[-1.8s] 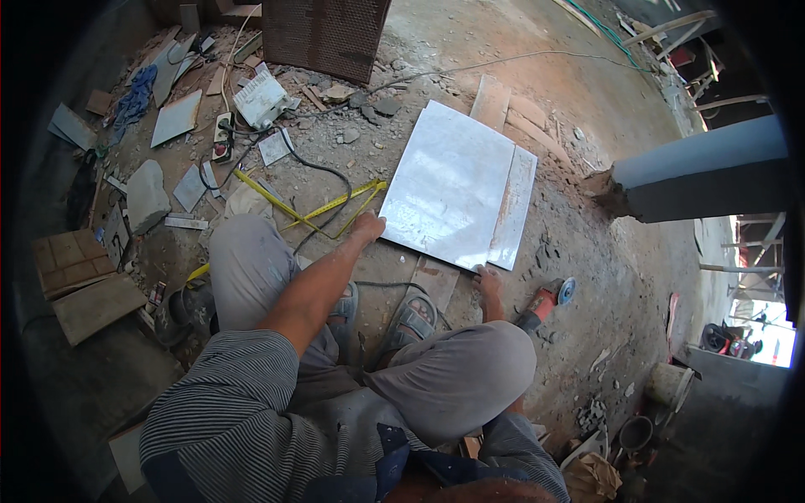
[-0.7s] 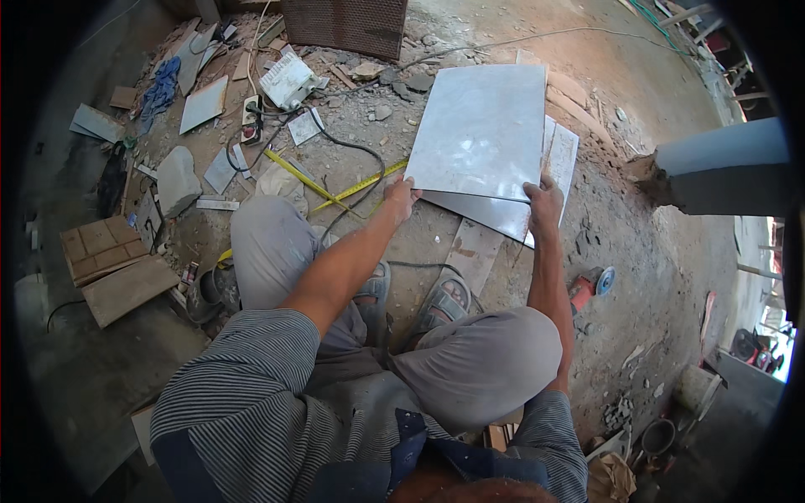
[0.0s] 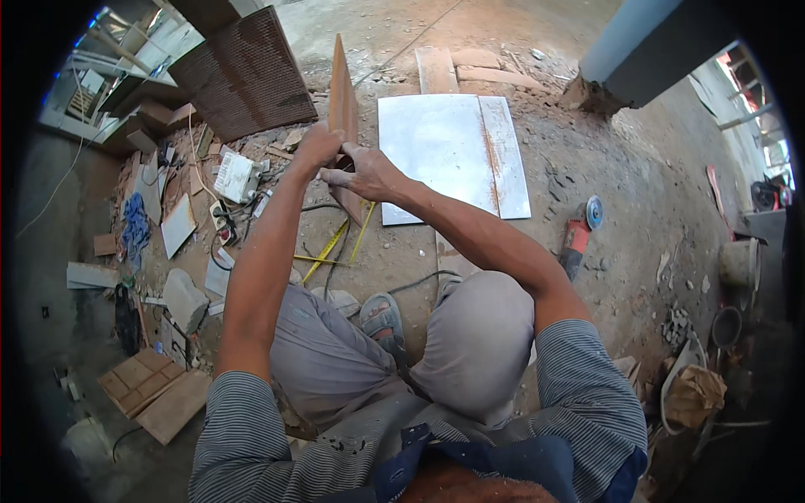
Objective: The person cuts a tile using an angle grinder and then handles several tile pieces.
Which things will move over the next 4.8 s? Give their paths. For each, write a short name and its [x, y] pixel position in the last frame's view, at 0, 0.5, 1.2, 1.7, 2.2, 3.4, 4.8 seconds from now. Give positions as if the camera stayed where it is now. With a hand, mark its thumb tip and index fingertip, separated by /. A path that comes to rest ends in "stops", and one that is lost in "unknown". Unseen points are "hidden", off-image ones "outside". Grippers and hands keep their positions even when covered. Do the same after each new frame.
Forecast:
white rectangular tile with orange-brown back: [342, 119] [332, 138] [328, 134] [329, 139] [327, 139] [332, 138] [334, 133]
white cut tile with dusty edge: [434, 157] [435, 159] [446, 140] [528, 111] [666, 407] [598, 430] [606, 433]
left hand: [342, 131]/[340, 130] [310, 139]/[312, 137] [307, 140]/[307, 131] [306, 143]/[307, 140] [300, 130]/[303, 128] [304, 137]/[307, 131] [326, 140]/[322, 135]
right hand: [328, 176]/[341, 157] [477, 213]/[477, 215] [475, 175]/[487, 168] [580, 99]/[586, 87] [750, 381]/[760, 362] [641, 457]/[646, 456] [505, 202]/[529, 181]

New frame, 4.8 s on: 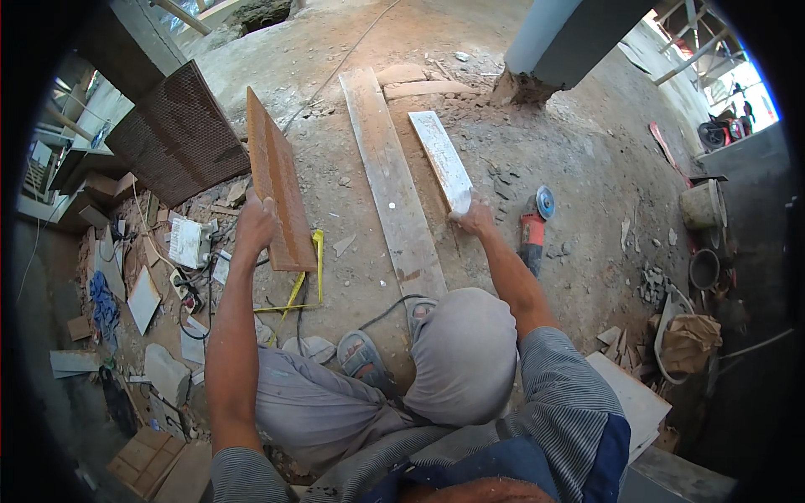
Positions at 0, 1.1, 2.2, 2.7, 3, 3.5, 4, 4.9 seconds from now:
white rectangular tile with orange-brown back: [278, 184] [280, 184] [281, 182] [279, 183] [277, 182] [271, 184] [270, 183] [287, 168]
narrow white tile strip: [441, 160] [641, 362] [580, 454] outside outside [582, 496] [581, 496] hidden
left hand: [271, 193]/[267, 188] [264, 180]/[261, 172] [258, 176]/[259, 176] [263, 176]/[266, 179] [259, 174]/[261, 172] [249, 176]/[255, 174] [246, 179]/[251, 174] [288, 187]/[274, 185]
right hand: [460, 214]/[480, 189] [660, 394]/[671, 377] [604, 479]/[615, 452] outside outside outside outside [557, 432]/[565, 431]

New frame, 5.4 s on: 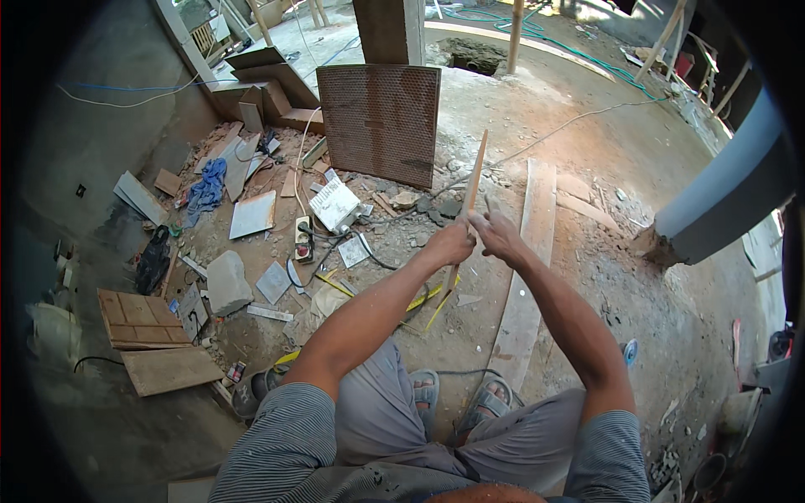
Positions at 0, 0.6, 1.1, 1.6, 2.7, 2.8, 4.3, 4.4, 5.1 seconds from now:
white rectangular tile with orange-brown back: [469, 205] [445, 205] [465, 206] [470, 218] [464, 212] [463, 215] [453, 249] [438, 253] [442, 260]
full square white tile with dark brown back: [380, 123] [371, 120] [385, 129] [355, 145] [309, 199] [311, 208] [479, 382] [472, 385] [450, 386]
left hand: [472, 239]/[462, 233] [417, 78]/[421, 71] [428, 80]/[432, 67] [323, 119]/[336, 112] [238, 164]/[252, 111] [231, 175]/[243, 122] [489, 404]/[506, 393] [492, 409]/[508, 396] [512, 416]/[517, 380]
right hand: [473, 221]/[490, 204] [439, 219]/[459, 196] [454, 225]/[463, 212] [474, 225]/[494, 203] [458, 221]/[466, 217] [459, 221]/[466, 217] [467, 236]/[461, 216] [455, 236]/[450, 215] [446, 208]/[446, 218]

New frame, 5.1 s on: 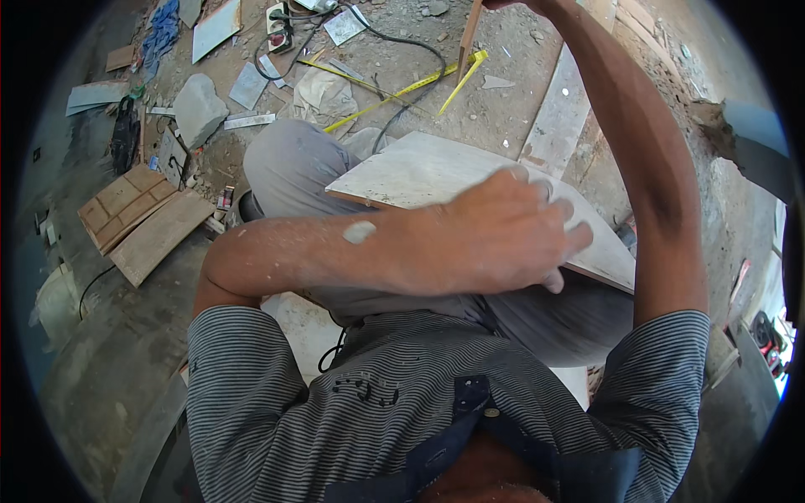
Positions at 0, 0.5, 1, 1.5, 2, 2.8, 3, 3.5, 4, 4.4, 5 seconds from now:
white rectangular tile with orange-brown back: [470, 28] [503, 5] [486, 46] outside outside outside outside outside outside outside [496, 0]
full square white tile with dark brown back: [472, 189] [499, 188] [489, 169] [548, 110] [586, 118] [648, 47] [633, 71] [577, 91] [577, 91] [581, 95] [580, 100]
left hand: [556, 265]/[571, 214] [528, 23]/outside [494, 12]/[488, 7] outside outside [461, 4]/outside [460, 2]/outside [469, 7]/outside [479, 9]/outside [481, 13]/outside [486, 13]/outside
right hand: outside outside [543, 235]/[543, 198] [601, 126]/[606, 101] [665, 175]/[677, 162] [684, 73]/[686, 73] [658, 108]/[652, 97] [567, 157]/[565, 141] [554, 137]/[564, 115] [467, 121]/[472, 105] [513, 88]/[504, 78]

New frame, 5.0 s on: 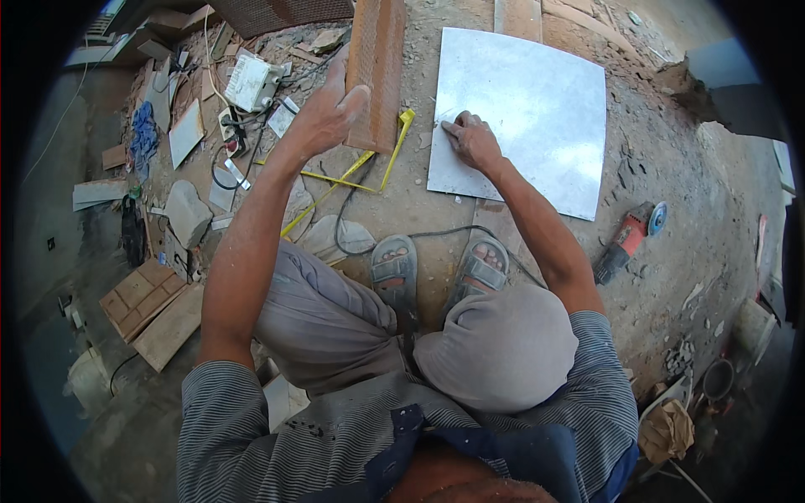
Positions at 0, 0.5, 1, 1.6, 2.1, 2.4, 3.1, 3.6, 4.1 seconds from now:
white rectangular tile with orange-brown back: [375, 65] [385, 62] [381, 104] [366, 62] [368, 79] [392, 71] [374, 71] stops
metal trowel with rounded blade: hidden hidden hidden [534, 315] [512, 220] [483, 133] [463, 129] [470, 114] [466, 106]
left hand: [364, 87]/[353, 56] [374, 85]/[358, 57] [375, 78]/[364, 49] [339, 70]/[335, 43] [359, 73]/[347, 36] [363, 76]/[347, 38] [376, 72]/[355, 34] stops
right hand: [453, 136]/[443, 128] [451, 141]/[435, 128] [476, 213]/[474, 214] [518, 332]/[527, 340] [506, 306]/[521, 294] [494, 181]/[500, 161] [504, 161]/[505, 145] [500, 157]/[498, 140] [504, 136]/[496, 123]

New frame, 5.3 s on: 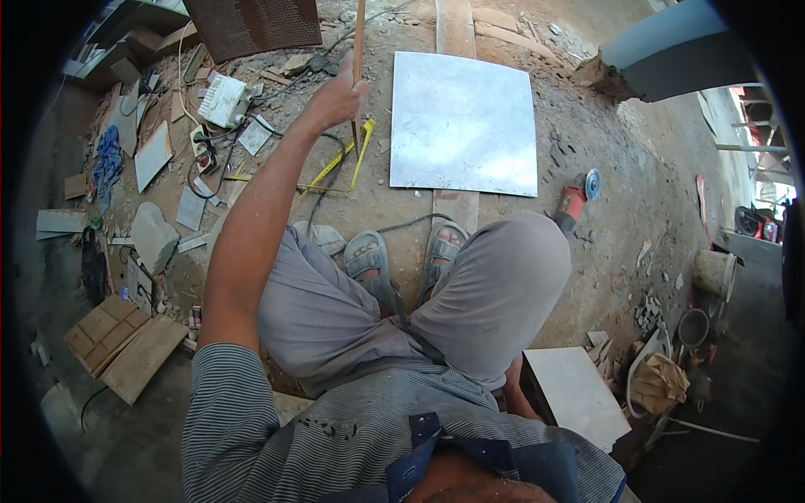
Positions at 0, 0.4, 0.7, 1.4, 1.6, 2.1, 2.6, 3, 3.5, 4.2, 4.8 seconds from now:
white rectangular tile with orange-brown back: [358, 60] [365, 52] [377, 41] [434, 65] [455, 95] [447, 119] stops
left hand: [356, 85]/[338, 52] [378, 84]/[357, 50] [387, 93]/[365, 59] [359, 105]/[370, 117] [374, 125]/[376, 137] [383, 146]/[383, 150] [387, 165]/[387, 155] [388, 187]/[388, 169] [381, 187]/[386, 171] [387, 191]/[381, 173] [392, 180]/[389, 180]
right hand: [495, 346]/[499, 338] [500, 308]/[505, 297] [365, 156]/[391, 112] [477, 93]/[472, 84] [495, 150]/[487, 141] [482, 178]/[476, 171] [485, 191]/[480, 194] [506, 196]/[516, 186] [499, 196]/[509, 187] [497, 194]/[509, 187] [503, 190]/[511, 181]

